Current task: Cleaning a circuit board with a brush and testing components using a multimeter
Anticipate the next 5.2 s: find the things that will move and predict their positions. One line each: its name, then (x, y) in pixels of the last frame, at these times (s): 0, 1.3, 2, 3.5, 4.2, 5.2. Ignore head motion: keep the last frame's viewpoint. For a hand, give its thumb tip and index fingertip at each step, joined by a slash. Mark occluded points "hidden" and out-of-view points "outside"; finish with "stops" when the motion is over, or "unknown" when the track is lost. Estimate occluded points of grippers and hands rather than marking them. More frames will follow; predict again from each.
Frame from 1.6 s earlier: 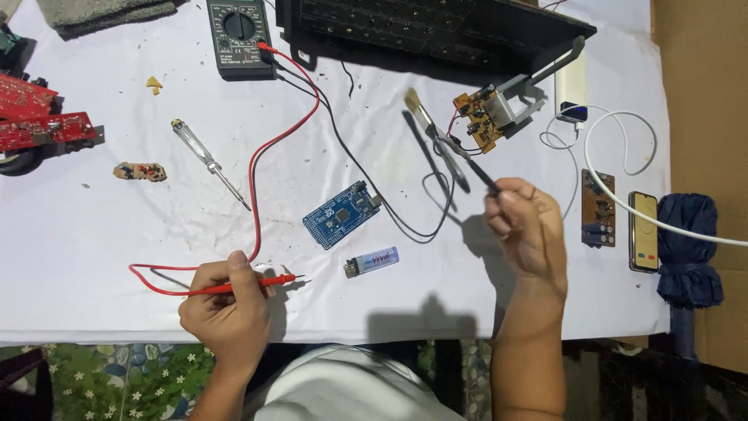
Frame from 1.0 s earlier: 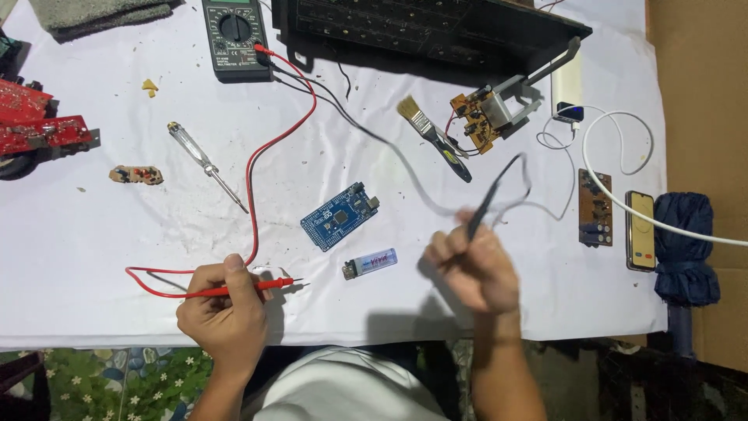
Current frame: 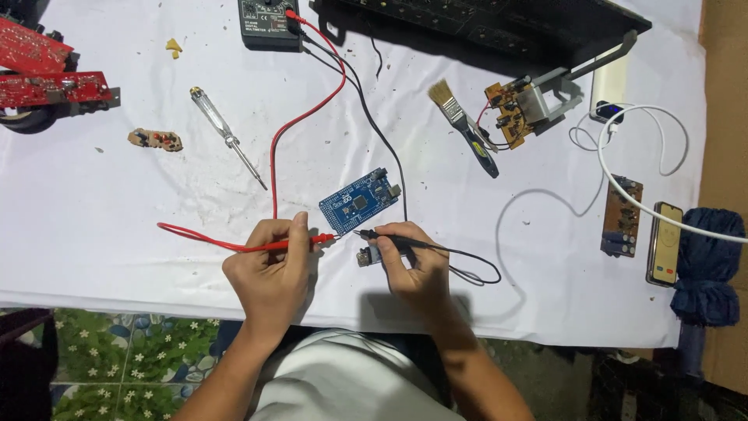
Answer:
red multimeter probe: (292, 243) (295, 243) (277, 248) (282, 243) (289, 240) (292, 239)
black multimeter probe: (397, 239) (439, 217) outside (431, 190) (382, 230) (382, 233)
left hand: (304, 217)/(308, 238) (308, 218)/(310, 239) (290, 224)/(297, 254) (300, 219)/(304, 241) (302, 216)/(306, 236) (305, 212)/(306, 232)
right hand: (383, 234)/(380, 234) (431, 208)/(412, 224) outside (431, 162)/(417, 189) (370, 224)/(372, 229) (367, 227)/(369, 234)

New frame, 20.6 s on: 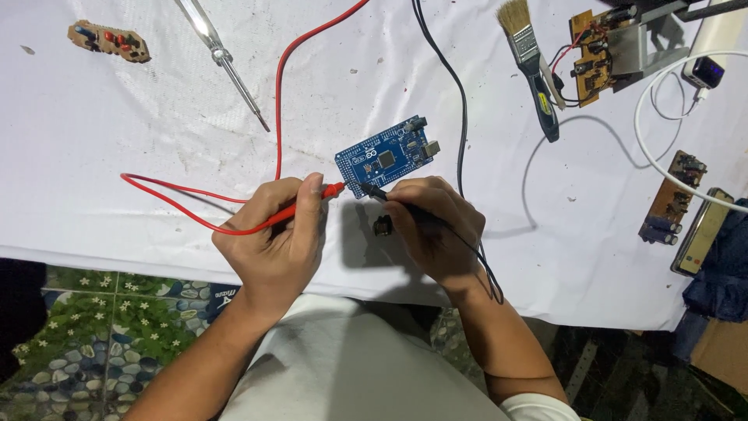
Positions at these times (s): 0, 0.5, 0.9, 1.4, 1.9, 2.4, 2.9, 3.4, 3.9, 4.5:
red multimeter probe: (302, 205) (311, 206) (297, 211) (304, 207) (305, 205) (309, 206) (309, 175) (334, 151) (319, 142) (312, 136)
black multimeter probe: (408, 206) (407, 207) (406, 207) (404, 206) (405, 207) (407, 208) (417, 197) (424, 184) (412, 184) (412, 186)
left hand: (315, 176)/(316, 198) (335, 181)/(316, 201) (310, 172)/(302, 205) (321, 172)/(311, 204) (326, 172)/(313, 199) (329, 173)/(319, 202) (342, 159)/(318, 183) (362, 144)/(340, 158) (338, 130)/(327, 149) (327, 127)/(321, 143)
right hand: (389, 202)/(387, 194) (386, 205)/(387, 197) (385, 203)/(386, 197) (387, 202)/(385, 195) (387, 202)/(386, 196) (384, 206)/(389, 200) (401, 188)/(400, 193) (419, 167)/(405, 179) (409, 166)/(395, 177) (408, 170)/(393, 178)

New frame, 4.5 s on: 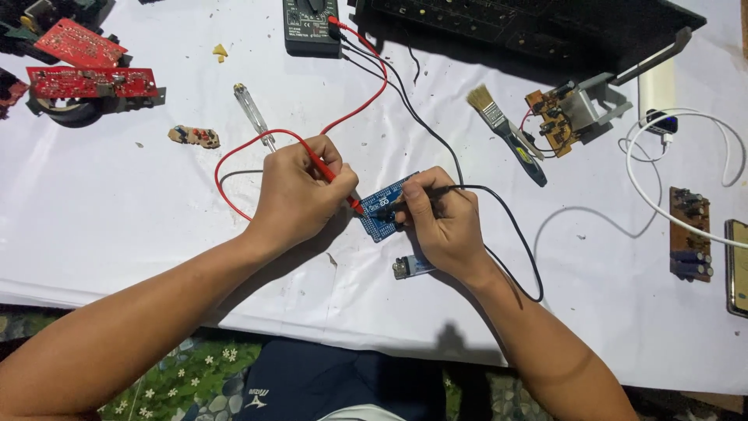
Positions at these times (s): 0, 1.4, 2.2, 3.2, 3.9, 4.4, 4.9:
right hand: (409, 182)/(399, 198) (390, 195)/(397, 205) (392, 189)/(393, 204) stops

